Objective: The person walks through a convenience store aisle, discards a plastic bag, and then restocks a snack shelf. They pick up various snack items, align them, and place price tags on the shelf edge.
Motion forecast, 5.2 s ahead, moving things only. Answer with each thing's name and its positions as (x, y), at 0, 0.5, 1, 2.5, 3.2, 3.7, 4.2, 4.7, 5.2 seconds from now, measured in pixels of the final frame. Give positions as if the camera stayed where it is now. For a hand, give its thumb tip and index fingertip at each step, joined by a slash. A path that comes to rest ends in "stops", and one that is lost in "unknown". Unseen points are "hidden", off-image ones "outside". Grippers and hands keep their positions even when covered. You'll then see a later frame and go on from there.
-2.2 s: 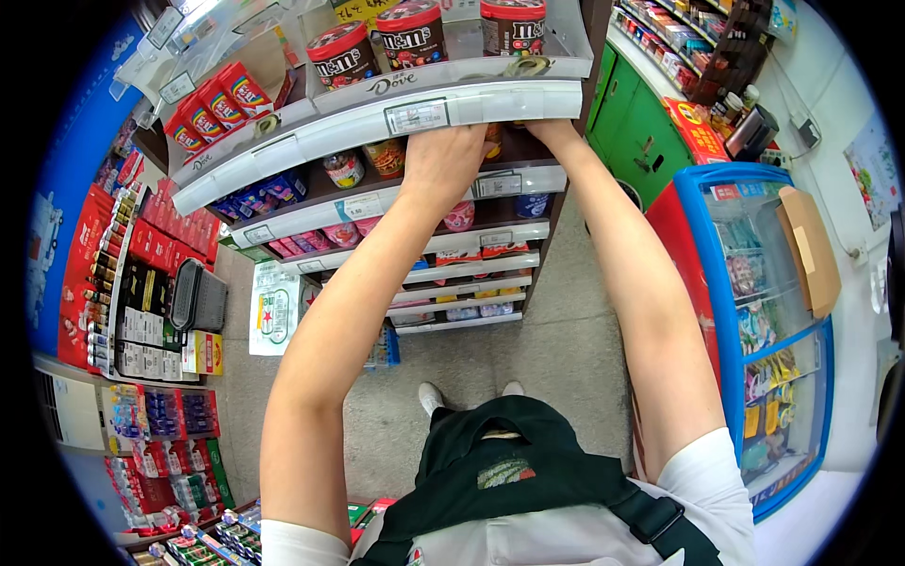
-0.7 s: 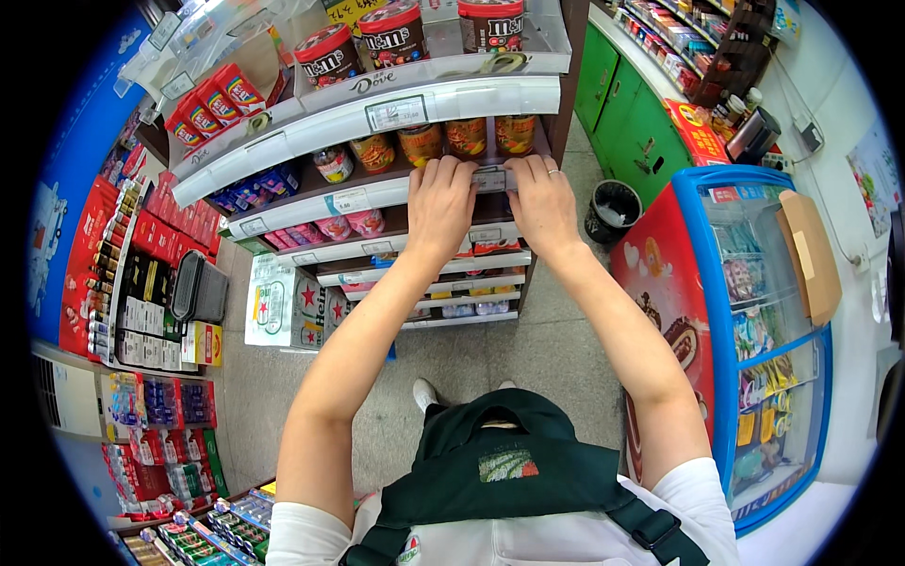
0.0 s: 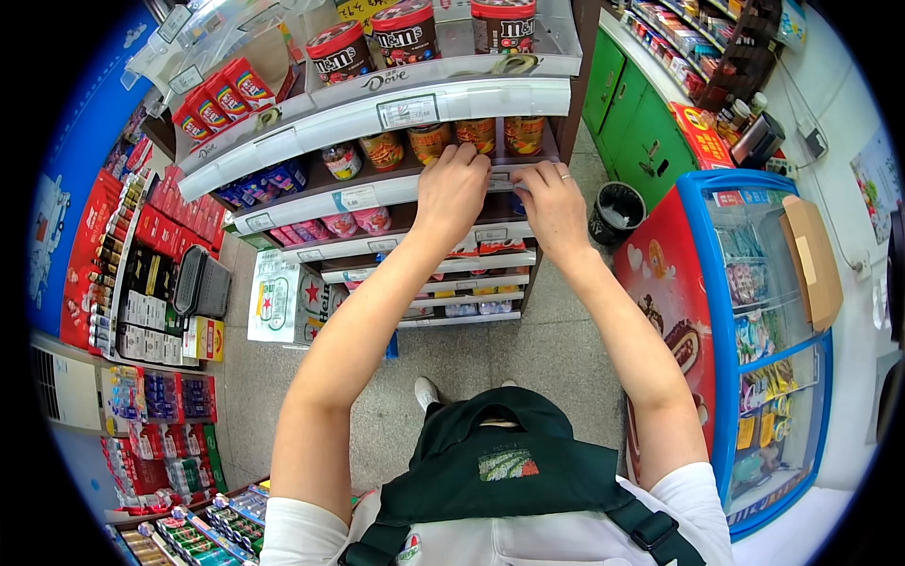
left hand: (485, 174)/(481, 171) (487, 184)/(485, 179) (351, 207)/(340, 193) (276, 193)/(264, 156) (259, 202)/(242, 169) (213, 209)/(205, 193) (202, 139)/(196, 121) (190, 156)/(180, 133) (268, 154)/(264, 134)
right hand: (524, 192)/(520, 179) (521, 177)/(519, 169) (489, 197)/(485, 179) (291, 181)/(281, 143) (298, 183)/(290, 146) (262, 186)/(255, 167) (256, 87)/(280, 62) (258, 93)/(270, 60) (327, 160)/(303, 116)

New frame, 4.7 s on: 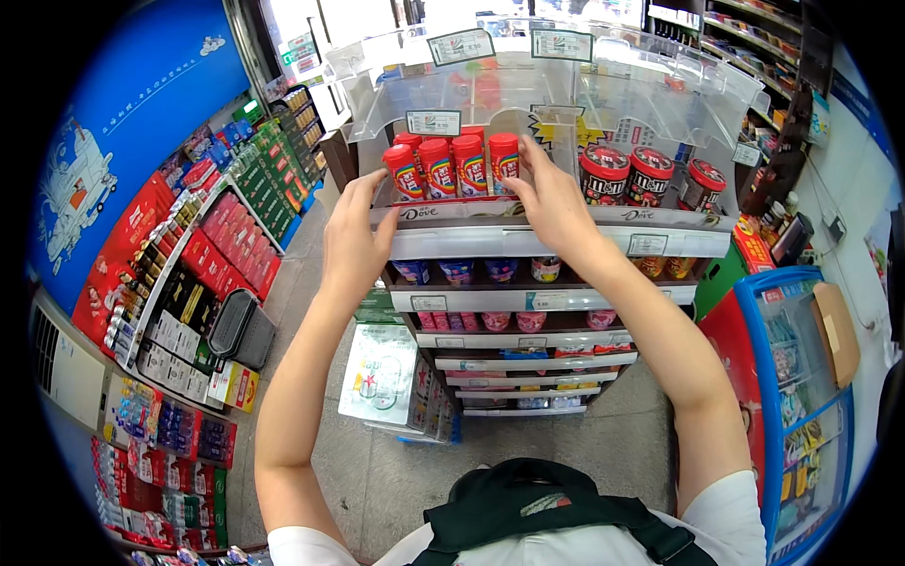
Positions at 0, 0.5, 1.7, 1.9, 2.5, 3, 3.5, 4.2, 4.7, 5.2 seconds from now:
white and blue 5.50 price tag: hidden hidden (521, 326) (524, 327) (526, 333) (458, 295) (460, 302) (507, 327) (448, 290) (415, 222)
left hand: (394, 209)/(386, 176) (517, 245)/(519, 224) (468, 312)/(477, 296) (478, 327)/(486, 311) (494, 341)/(490, 317) (427, 310)/(422, 308) (430, 312)/(426, 308) (477, 326)/(474, 325) (419, 289)/(417, 288) (395, 220)/(400, 213)
right hand: (509, 177)/(520, 147) (572, 267)/(569, 222) (543, 318)/(536, 291) (546, 320)/(541, 296) (544, 327)/(536, 312) (552, 326)/(553, 292) (549, 326)/(545, 296) (531, 331)/(523, 306) (478, 308)/(478, 275) (461, 273)/(460, 239)

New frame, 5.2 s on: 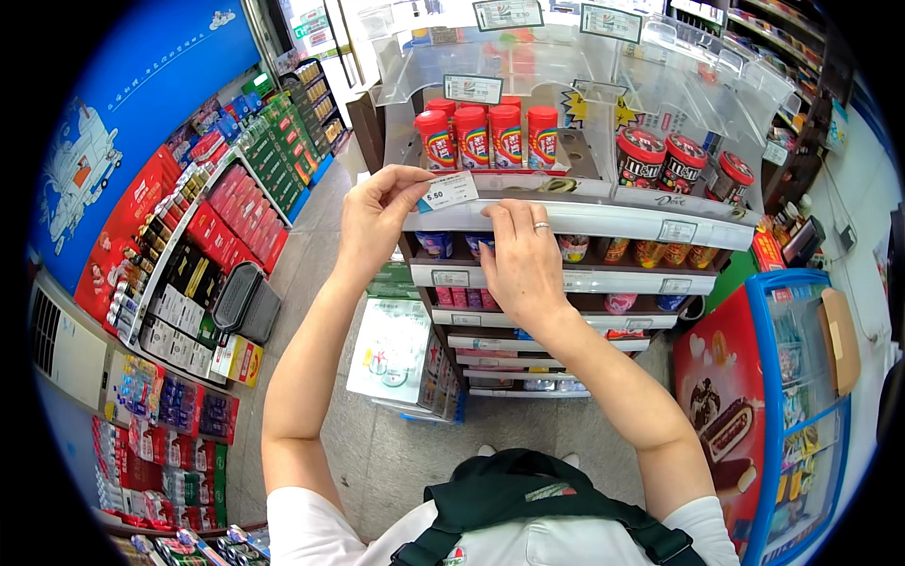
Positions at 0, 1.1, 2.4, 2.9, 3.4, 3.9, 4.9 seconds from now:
white and blue 5.50 price tag: (447, 191) (450, 218) hidden (491, 212) stops
left hand: (423, 189)/(428, 182) (438, 210)/(434, 202) (546, 207)/(556, 183) (654, 167)/(649, 127) (642, 166)/(646, 126) (590, 357)/(606, 323) (556, 377)/(562, 362)
right hand: (490, 248)/(491, 212) (493, 259)/(491, 221) (676, 181)/(688, 156) (664, 153)/(667, 131) (669, 169)/(667, 131) (606, 365)/(611, 338) (597, 382)/(601, 360)

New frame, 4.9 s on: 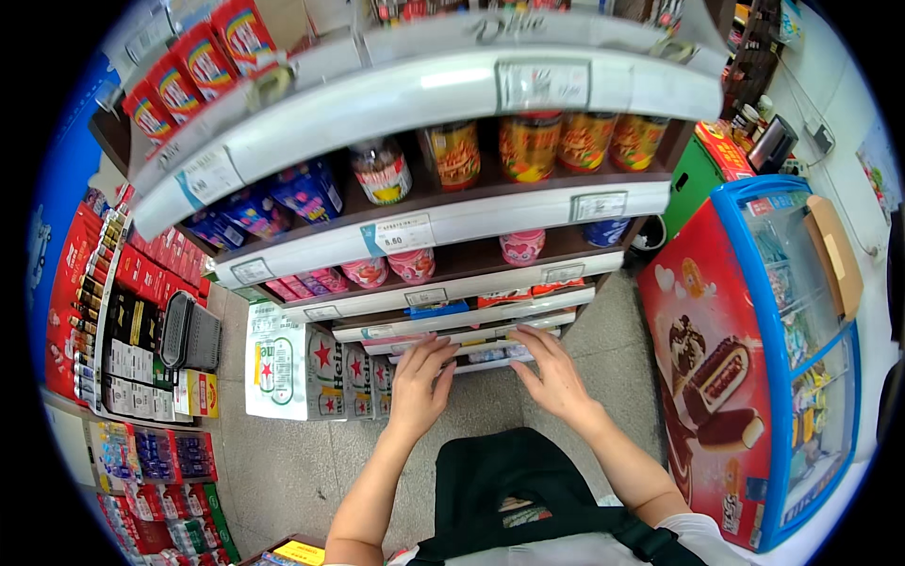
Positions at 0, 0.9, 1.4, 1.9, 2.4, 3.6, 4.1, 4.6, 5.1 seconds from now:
pink pony candy jar: hidden (471, 252) (471, 252) (471, 252) (466, 196) (460, 251) stops
blue gummy bottle: hidden (541, 245) (541, 245) (541, 245) (541, 245) (541, 245) (541, 245) (541, 245) (548, 190)
left hand: (452, 370)/(453, 348) (458, 301)/(451, 280) (452, 300)/(449, 278) (455, 248)/(464, 224) (471, 182)/(459, 152) (485, 242)/(459, 193) (502, 222)/(492, 188) (546, 131)/(542, 108) (544, 125)/(548, 98)
right hand: (516, 366)/(516, 334) (497, 324)/(495, 307) (503, 266)/(508, 244) (489, 203)/(494, 170) (475, 193)/(484, 161) (486, 254)/(485, 187) (520, 233)/(528, 182) (548, 169)/(549, 151) (526, 136)/(523, 126)

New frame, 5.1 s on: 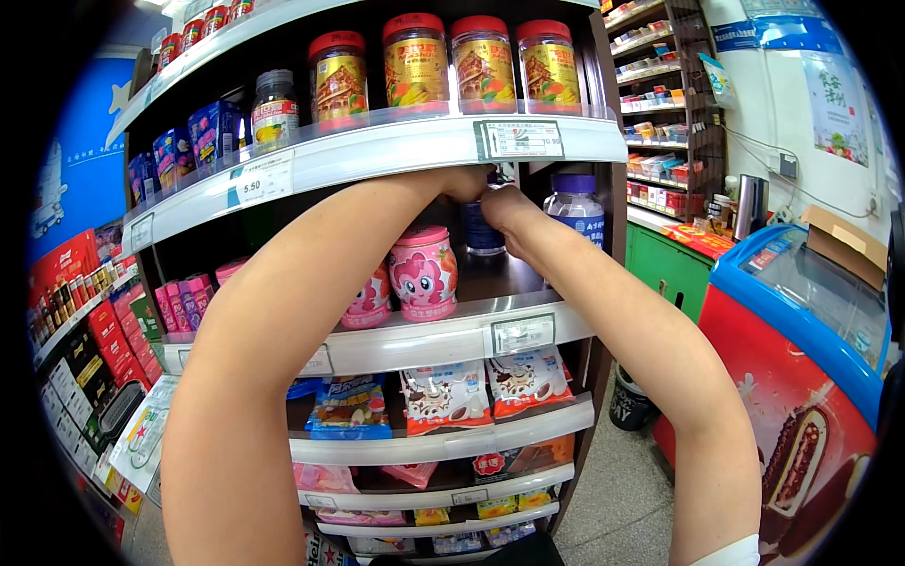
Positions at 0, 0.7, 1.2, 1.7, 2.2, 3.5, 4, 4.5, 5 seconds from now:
blue gummy bottle: (484, 221) (491, 243) (496, 243) (487, 244) (478, 255) (488, 244) stops
blue gummy bottle: (574, 214) (574, 214) (574, 214) (553, 232) (547, 237) stops
blue candy bag: (285, 389) (285, 389) (285, 389) (285, 389) (285, 389) (315, 377) (308, 379) (286, 386) (307, 377)
left hand: (487, 191)/(492, 172) (504, 189)/(506, 177) (512, 198)/(520, 176) (509, 238)/(504, 178) (493, 243)/(480, 163) (292, 345)/(282, 322) (274, 347)/(272, 342) (252, 351)/(248, 339) (286, 335)/(275, 321)
right hand: (471, 213)/(470, 211) (498, 251)/(530, 200) (552, 234)/(558, 214) (553, 180)/(559, 164) (555, 216)/(560, 184) (282, 330)/(290, 319) (297, 319)/(304, 309) (260, 368)/(275, 345) (293, 344)/(289, 327)

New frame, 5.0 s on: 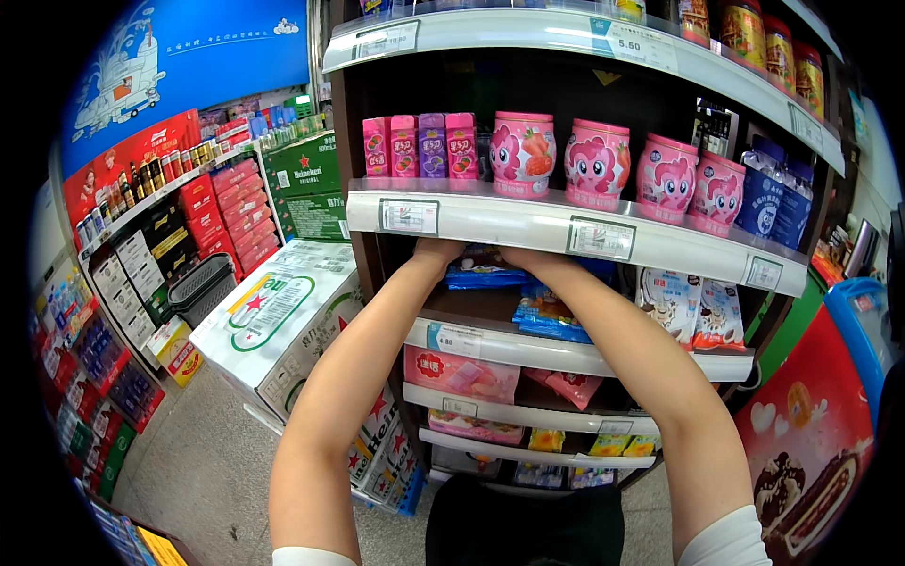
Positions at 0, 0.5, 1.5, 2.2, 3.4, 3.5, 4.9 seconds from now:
blue candy bag: (484, 269) (479, 272) (464, 277) (463, 276) (459, 264) stops
left hand: (473, 220)/(457, 202) (467, 229)/(455, 220) (457, 251)/(440, 246) (457, 293)/(446, 263) (546, 457)/(562, 404) (555, 444)/(565, 395) (571, 352)/(571, 336)
right hand: (489, 229)/(488, 210) (479, 220)/(483, 215) (548, 279)/(551, 249) (565, 318)/(573, 306) (616, 424)/(615, 400) (606, 423)/(610, 394) (590, 386)/(594, 366)

